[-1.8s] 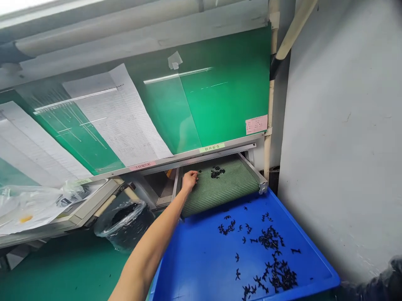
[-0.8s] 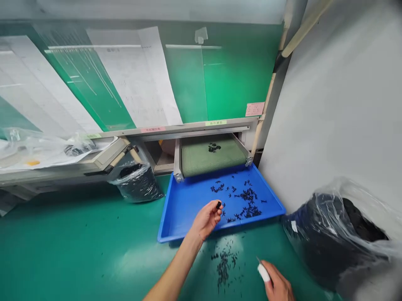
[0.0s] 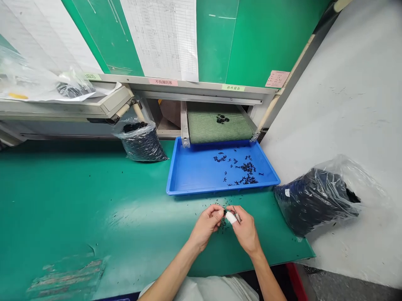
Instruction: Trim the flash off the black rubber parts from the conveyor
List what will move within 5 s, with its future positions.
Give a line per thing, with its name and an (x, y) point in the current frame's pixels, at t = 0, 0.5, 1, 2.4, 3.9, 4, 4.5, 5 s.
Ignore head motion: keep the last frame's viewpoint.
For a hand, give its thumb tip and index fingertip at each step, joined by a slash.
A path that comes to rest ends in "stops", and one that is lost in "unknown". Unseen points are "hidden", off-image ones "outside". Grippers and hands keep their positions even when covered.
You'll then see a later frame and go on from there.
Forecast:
slim metal trimming knife: (237, 217) (234, 220) (231, 218) (243, 229) hidden hidden hidden (244, 237)
small black rubber parts: (225, 212) (222, 215) (223, 214) (221, 215) (213, 221) (214, 222) (217, 220) (219, 222)
left hand: (224, 210)/(223, 212) (221, 212)/(222, 212) (223, 214)/(223, 214) (220, 211)/(221, 213) (208, 208)/(217, 213) (213, 212)/(217, 217) (215, 218)/(218, 217) (219, 218)/(222, 220)
right hand: (231, 214)/(226, 207) (230, 219)/(223, 211) (233, 222)/(224, 210) (232, 223)/(224, 215) (221, 229)/(211, 225) (224, 229)/(215, 221) (231, 231)/(220, 218) (234, 233)/(222, 224)

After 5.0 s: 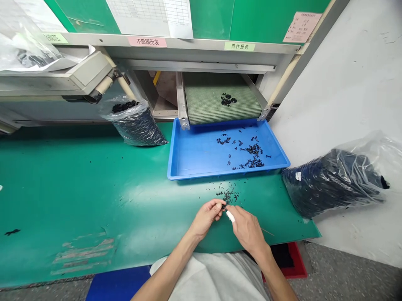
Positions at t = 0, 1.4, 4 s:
bunch of round black rubber parts: (228, 100) (228, 100) (238, 92)
left hand: (222, 204)/(225, 204) (218, 200)/(220, 199) (233, 84)/(232, 88)
right hand: (238, 217)/(225, 208) (235, 208)/(229, 203) unknown

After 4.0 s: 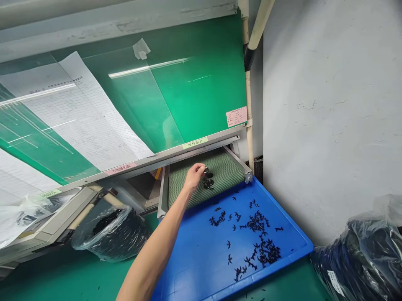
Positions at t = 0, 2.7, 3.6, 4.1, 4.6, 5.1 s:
bunch of round black rubber parts: (208, 178) (229, 299) outside outside outside outside
left hand: (205, 167)/(206, 169) (234, 280)/(228, 281) outside outside outside outside

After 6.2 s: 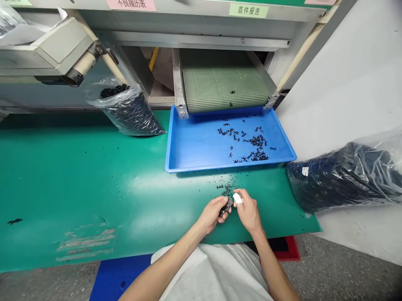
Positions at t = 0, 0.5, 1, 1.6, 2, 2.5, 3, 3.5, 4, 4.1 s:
slim metal trimming knife: hidden hidden hidden (236, 212) hidden hidden hidden (228, 206) hidden hidden
bunch of round black rubber parts: (225, 206) (220, 199) (221, 198) (217, 202) (226, 201) (228, 205) (222, 203) (220, 198) (223, 199) (224, 197)
left hand: (229, 196)/(230, 205) (221, 192)/(223, 189) (218, 190)/(222, 191) (218, 189)/(221, 195) (226, 198)/(223, 201) (227, 200)/(227, 207) (225, 194)/(227, 194) (213, 188)/(222, 190) stops
right hand: (239, 200)/(233, 193) (225, 206)/(223, 208) (220, 207)/(221, 207) (234, 208)/(227, 205) (239, 210)/(229, 203) (233, 210)/(228, 203) (237, 197)/(232, 195) (225, 204)/(220, 199) (223, 205)/(223, 196) (225, 203)/(223, 196)

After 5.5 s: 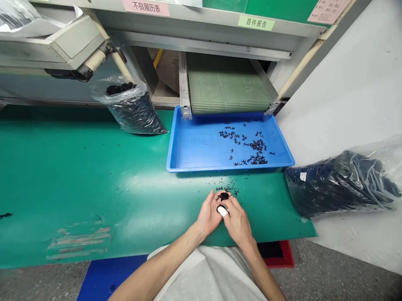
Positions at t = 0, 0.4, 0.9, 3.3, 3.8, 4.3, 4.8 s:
bunch of round black rubber parts: (224, 199) (224, 208) (230, 209) hidden hidden hidden hidden
left hand: (215, 190)/(224, 192) (227, 198)/(224, 204) (232, 206)/(226, 215) (249, 155)/(252, 155) (221, 153)/(219, 157) (205, 176)/(202, 176) (183, 197)/(184, 194)
right hand: (224, 208)/(219, 205) (237, 210)/(231, 203) (237, 214)/(229, 210) unknown

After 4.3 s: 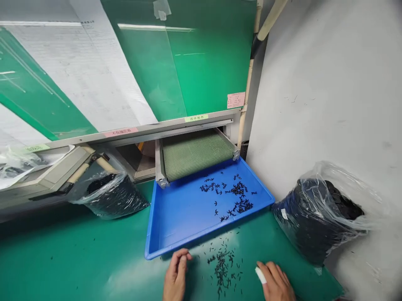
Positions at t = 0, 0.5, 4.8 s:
slim metal trimming knife: hidden (274, 274) (158, 275)
left hand: (189, 253)/(188, 251) (169, 295)/(171, 287) outside
right hand: (263, 277)/(253, 263) (256, 270)/(246, 257) unknown

